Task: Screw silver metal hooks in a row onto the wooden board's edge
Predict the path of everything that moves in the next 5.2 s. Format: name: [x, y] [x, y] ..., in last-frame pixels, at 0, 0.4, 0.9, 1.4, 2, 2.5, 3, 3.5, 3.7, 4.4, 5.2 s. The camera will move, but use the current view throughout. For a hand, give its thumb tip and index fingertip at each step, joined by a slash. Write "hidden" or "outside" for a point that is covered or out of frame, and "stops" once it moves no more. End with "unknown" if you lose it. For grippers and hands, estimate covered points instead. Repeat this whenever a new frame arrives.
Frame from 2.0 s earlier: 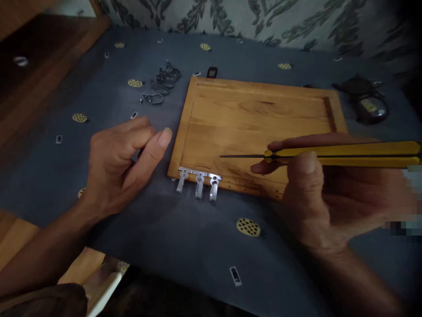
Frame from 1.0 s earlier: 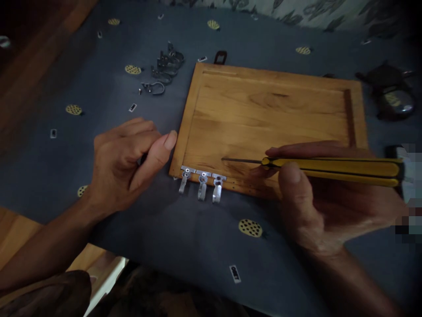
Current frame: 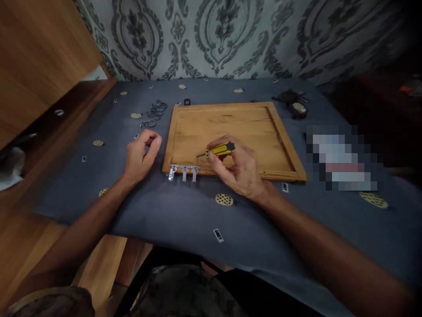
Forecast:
yellow and black screwdriver: [217, 151] [220, 148] [227, 144] [246, 135] [224, 147] [221, 148] [217, 145] [218, 149] [215, 146] [226, 139] [216, 149]
left hand: [159, 138]/[161, 143] [204, 195]/[198, 165] [198, 190]/[196, 167] [199, 187]/[195, 170] stops
right hand: [210, 156]/[209, 153] [212, 151]/[211, 151] [216, 147]/[217, 146] [229, 138]/[233, 147] [208, 152]/[218, 156] [211, 151]/[218, 159] [204, 153]/[213, 157] [205, 154]/[222, 159] [204, 156]/[213, 161] [215, 141]/[223, 152] [205, 152]/[217, 158]

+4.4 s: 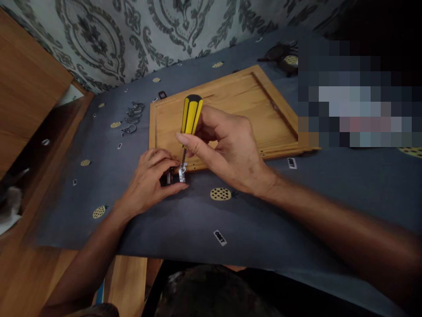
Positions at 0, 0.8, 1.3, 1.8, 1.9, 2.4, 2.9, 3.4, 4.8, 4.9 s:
yellow and black screwdriver: [189, 128] [180, 143] [181, 148] [188, 133] [186, 135] [183, 142] [181, 143] [172, 137] [163, 141] [163, 140]
left hand: [189, 185]/[180, 168] [188, 185]/[182, 168] [189, 185]/[183, 164] [188, 185]/[180, 168] [188, 185]/[180, 168] [187, 184]/[181, 167] [181, 176]/[174, 155] [191, 134]/[181, 134] [180, 139]/[169, 117] [176, 137]/[162, 110]
right hand: [175, 134]/[192, 143] [166, 150]/[186, 153] [162, 156]/[194, 157] [170, 142]/[192, 148] [169, 144]/[193, 151] [168, 149]/[186, 155] [165, 150]/[180, 153] [164, 152]/[176, 155] [198, 178]/[183, 176] [199, 178]/[184, 176]

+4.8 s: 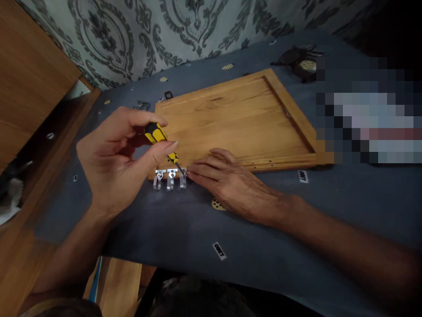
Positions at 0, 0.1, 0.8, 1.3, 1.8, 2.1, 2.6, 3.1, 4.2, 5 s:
yellow and black screwdriver: [164, 145] [164, 145] [156, 145] [151, 142] [154, 145] [156, 146] [158, 145] [157, 144] [155, 145] [161, 147]
left hand: [183, 145]/[172, 121] [179, 142]/[165, 112] [168, 143]/[155, 115] [153, 135]/[144, 104] [163, 141]/[152, 111] [164, 142]/[154, 111] [167, 145]/[153, 108] [164, 141]/[152, 112] [170, 148]/[154, 121] [167, 145]/[161, 121]

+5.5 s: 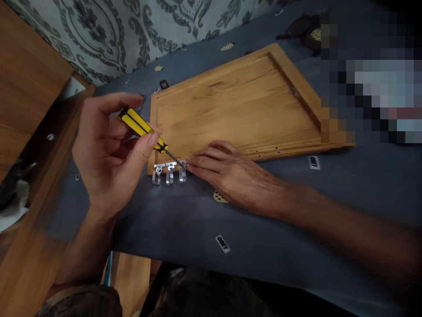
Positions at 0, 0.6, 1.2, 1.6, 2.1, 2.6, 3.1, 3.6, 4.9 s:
yellow and black screwdriver: [150, 136] [146, 137] [149, 138] [149, 139] [148, 139] [151, 140] [126, 132] [136, 135] [143, 140]
left hand: [159, 133]/[142, 97] [157, 134]/[135, 127] [169, 138]/[135, 117] [174, 142]/[137, 125] [171, 145]/[142, 122] [167, 143]/[143, 140] [138, 129]/[106, 99] [162, 137]/[128, 115] [161, 141]/[138, 114]

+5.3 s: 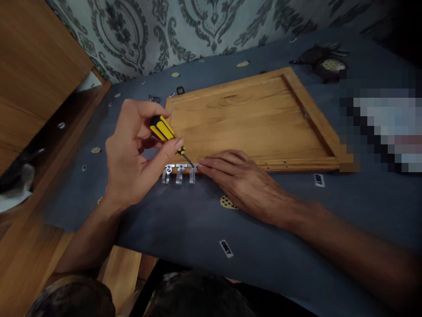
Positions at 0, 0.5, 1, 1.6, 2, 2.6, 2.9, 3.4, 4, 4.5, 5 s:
left hand: [189, 145]/[173, 118] [192, 145]/[174, 119] [187, 144]/[177, 121] [179, 140]/[169, 115] [183, 143]/[172, 119] [186, 145]/[164, 145] [185, 143]/[179, 131] [176, 149]/[187, 116] [186, 145]/[172, 115] [184, 143]/[177, 133] [189, 150]/[171, 138]

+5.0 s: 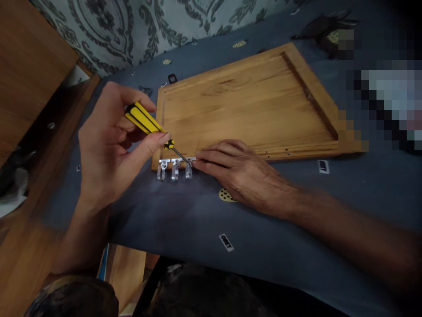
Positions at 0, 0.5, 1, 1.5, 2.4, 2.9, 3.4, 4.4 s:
yellow and black screwdriver: [156, 132] hidden hidden [108, 117] [167, 129] [178, 140] stops
left hand: [179, 142]/[159, 130] [130, 112]/[100, 67] [144, 117]/[126, 96] [145, 114]/[132, 105] [166, 127]/[163, 120] [159, 128]/[153, 121] unknown
right hand: [210, 172]/[191, 167] [210, 171]/[191, 167] [221, 153]/[203, 147] [217, 146]/[239, 158] [223, 140]/[246, 160] [223, 140]/[248, 160] [224, 141]/[249, 160] [223, 145]/[246, 162]

